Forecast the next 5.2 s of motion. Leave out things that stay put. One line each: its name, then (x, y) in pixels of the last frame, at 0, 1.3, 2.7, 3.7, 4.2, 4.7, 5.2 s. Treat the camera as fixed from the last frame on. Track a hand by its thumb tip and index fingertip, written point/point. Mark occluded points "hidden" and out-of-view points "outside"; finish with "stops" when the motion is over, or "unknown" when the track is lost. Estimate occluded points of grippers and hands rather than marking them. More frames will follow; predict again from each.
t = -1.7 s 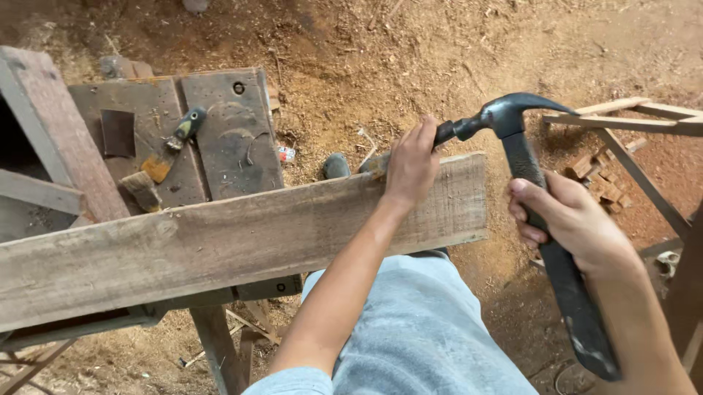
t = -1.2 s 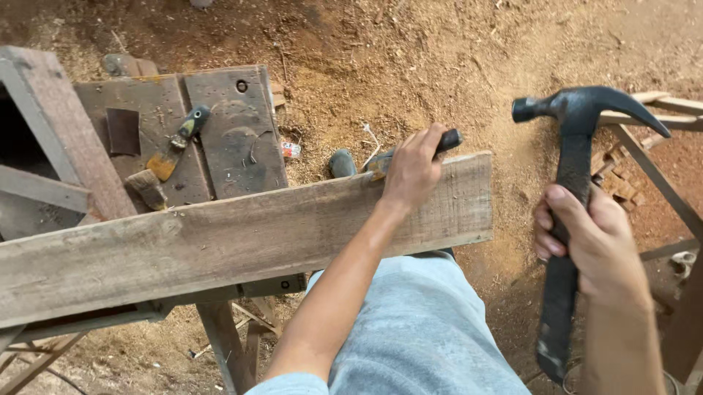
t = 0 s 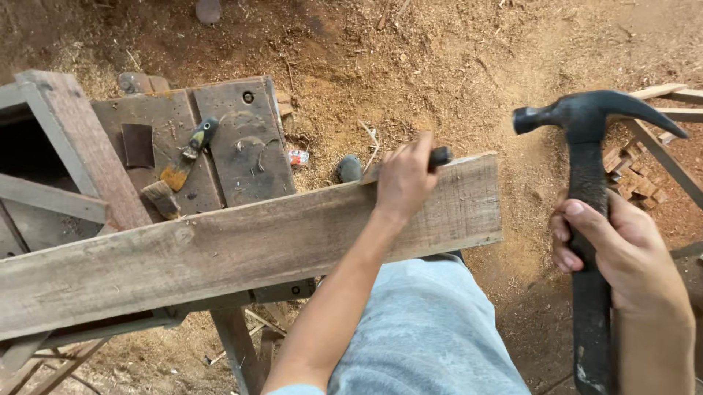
black claw hammer: (588, 192) (504, 221) (527, 177) (452, 202) (548, 250) (604, 268) outside
black-handled chisel: (406, 166) (401, 173) (380, 158) (353, 161) (359, 150) (436, 154) (514, 156)
left hand: (442, 158)/(435, 146) (438, 155)/(432, 159) (407, 143)/(402, 147) (385, 145)/(384, 147) (337, 118)/(346, 139) (435, 119)/(436, 136) (554, 136)/(540, 141)
right hand: (573, 207)/(568, 211) (492, 218)/(496, 233) (497, 189)/(496, 201) (442, 205)/(449, 223) (533, 257)/(525, 264) (588, 269)/(581, 276) (688, 229)/(673, 238)

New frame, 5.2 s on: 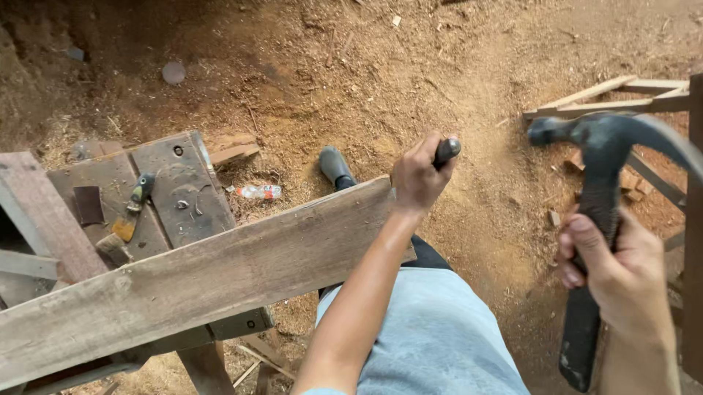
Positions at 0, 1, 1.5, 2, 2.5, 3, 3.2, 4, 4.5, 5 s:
black claw hammer: (596, 208) (528, 172) (525, 134) (515, 135) (564, 113) (532, 133) (575, 109) (602, 122) (585, 107) (544, 127)
black-handled chisel: (425, 168) (419, 146) (414, 147) (420, 143) (426, 144) (426, 146) (424, 147) (428, 152) (424, 147) (424, 145)
left hand: (456, 143)/(446, 150) (447, 123)/(441, 132) (434, 117)/(429, 130) (442, 117)/(436, 127) (451, 124)/(447, 131) (451, 124)/(442, 135) (448, 123)/(444, 135) (456, 133)/(450, 139) (446, 123)/(440, 137) (443, 120)/(439, 134)
right hand: (574, 220)/(569, 229) (517, 175)/(519, 189) (504, 136)/(508, 151) (507, 131)/(521, 152) (535, 121)/(533, 137) (522, 135)/(533, 156) (545, 114)/(540, 130) (569, 127)/(571, 139) (546, 121)/(546, 141) (534, 143)/(545, 152)

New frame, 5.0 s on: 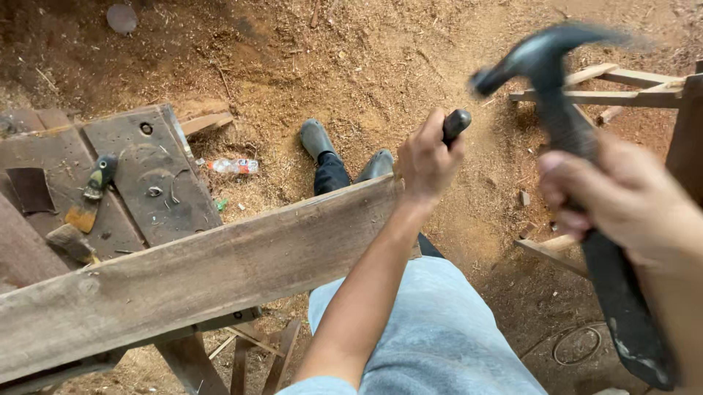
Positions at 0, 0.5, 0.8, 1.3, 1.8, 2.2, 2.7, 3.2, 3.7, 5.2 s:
black claw hammer: (576, 148) (589, 171) (564, 187) (625, 180) (541, 200) (535, 221) (577, 214) (556, 187) (623, 152) (543, 170)
black-handled chisel: (433, 146) (434, 152) (432, 158) (430, 155) (417, 154) (412, 162) (396, 161) (416, 145) (417, 140) (407, 152)
left hand: (456, 120)/(451, 135) (463, 128)/(456, 133) (465, 140)/(456, 140) (462, 145)/(454, 146) (456, 137)/(446, 143) (451, 147)/(439, 141) (431, 138)/(423, 129) (447, 115)/(440, 110) (458, 106)/(448, 107) (440, 116)/(433, 122)
right hand: (563, 164)/(572, 175) (559, 177)/(566, 191) (556, 188)/(560, 197) (585, 186)/(582, 194) (528, 209)/(537, 224) (523, 224)/(523, 238) (568, 222)/(553, 225) (549, 190)/(538, 194) (604, 165)/(589, 172) (530, 169)/(532, 183)

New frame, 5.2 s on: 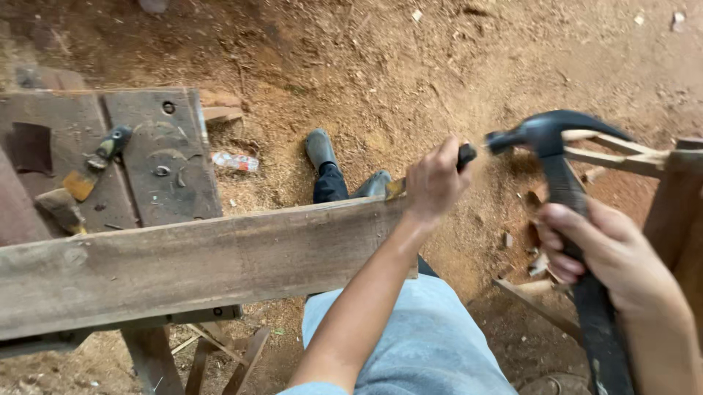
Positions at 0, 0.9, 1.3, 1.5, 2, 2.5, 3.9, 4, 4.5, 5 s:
black claw hammer: (570, 211) (584, 201) (566, 221) (547, 233) (449, 209) (438, 224) (464, 218) (474, 208) (428, 225) (456, 205)
black-handled chisel: (432, 171) (408, 166) (373, 173) (342, 178) (345, 166) (345, 181) (351, 176) (353, 173) (347, 178) (348, 172)
left hand: (471, 145)/(462, 149) (445, 146)/(436, 149) (407, 145)/(398, 148) (376, 145)/(370, 148) (373, 152)/(366, 151) (374, 157)/(371, 159) (380, 158)/(377, 155) (381, 160)/(378, 162) (377, 158)/(379, 162) (376, 154)/(373, 157)
right hand: (560, 208)/(557, 220) (557, 194)/(556, 205) (549, 221)/(546, 228) (524, 229)/(524, 238) (426, 210)/(430, 218) (419, 217)/(420, 218) (442, 209)/(439, 222) (443, 207)/(443, 223) (424, 226)/(426, 241) (432, 197)/(426, 210)

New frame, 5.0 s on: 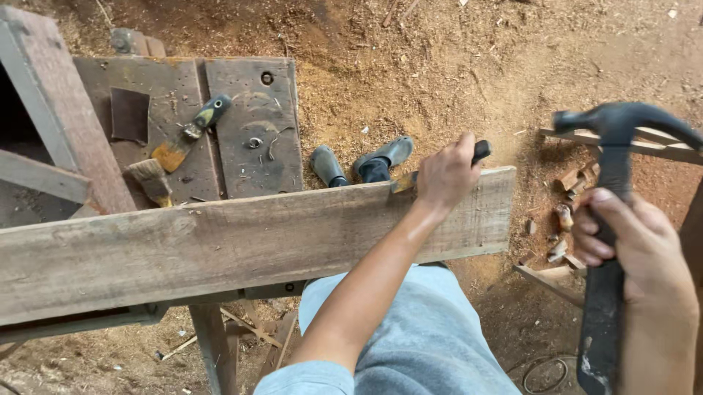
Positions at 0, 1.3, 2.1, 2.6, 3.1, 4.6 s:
black claw hammer: (611, 202) (559, 213) (573, 215) (588, 204) (538, 217) (534, 226)
black-handled chisel: (440, 168) (436, 173) (430, 172) (434, 168) (426, 174) (422, 171)
left hand: (473, 151)/(469, 154) (469, 154)/(469, 162) (463, 157)/(462, 162) stops
right hand: (581, 194)/(571, 206) (552, 212)/(547, 224) (557, 214)/(548, 221) (561, 198)/(559, 214) (534, 211)/(530, 222) (533, 225)/(527, 237)

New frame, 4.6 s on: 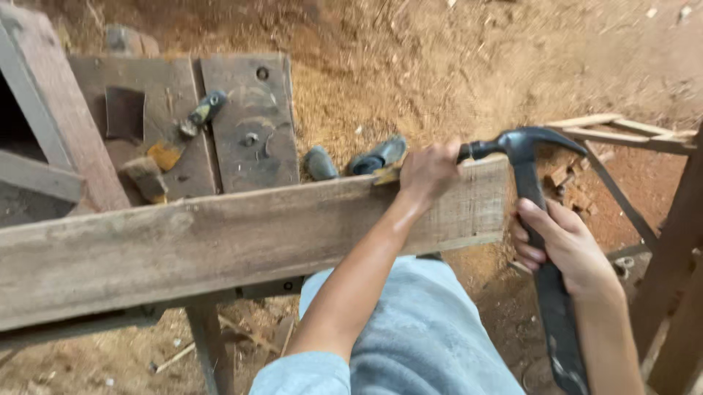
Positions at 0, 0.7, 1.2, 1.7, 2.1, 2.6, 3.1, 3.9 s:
black claw hammer: (534, 213) (540, 212) (535, 217) (557, 221) (553, 229) (569, 242) (577, 227) (547, 221)
left hand: (463, 151)/(458, 158) (454, 154)/(452, 159) (462, 157)/(454, 161) (457, 155)/(453, 160) (449, 164)/(444, 162) (449, 167)/(444, 161) (457, 162)/(444, 158) (462, 166)/(454, 154)
right hand: (533, 211)/(528, 224) (529, 205)/(528, 218) (525, 211)/(523, 223) (546, 224)/(537, 232) (543, 230)/(534, 239) (557, 249)/(548, 255) (564, 215)/(559, 227) (533, 220)/(534, 232)

